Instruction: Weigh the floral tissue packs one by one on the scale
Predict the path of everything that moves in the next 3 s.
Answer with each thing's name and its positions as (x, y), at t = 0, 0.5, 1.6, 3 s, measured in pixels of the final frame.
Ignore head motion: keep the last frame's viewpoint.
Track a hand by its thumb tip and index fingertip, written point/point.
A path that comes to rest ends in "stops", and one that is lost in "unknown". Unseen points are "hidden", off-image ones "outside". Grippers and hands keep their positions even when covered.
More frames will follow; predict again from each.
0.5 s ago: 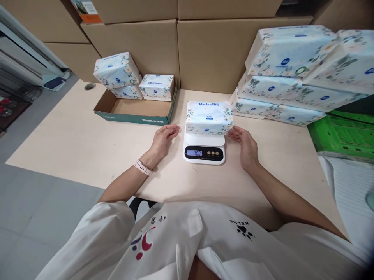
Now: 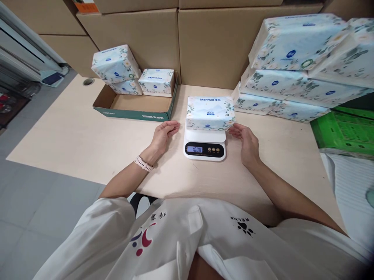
right hand: (244, 127)/(232, 125) (249, 126)/(250, 120) (240, 129)/(242, 123) (238, 131)/(236, 127)

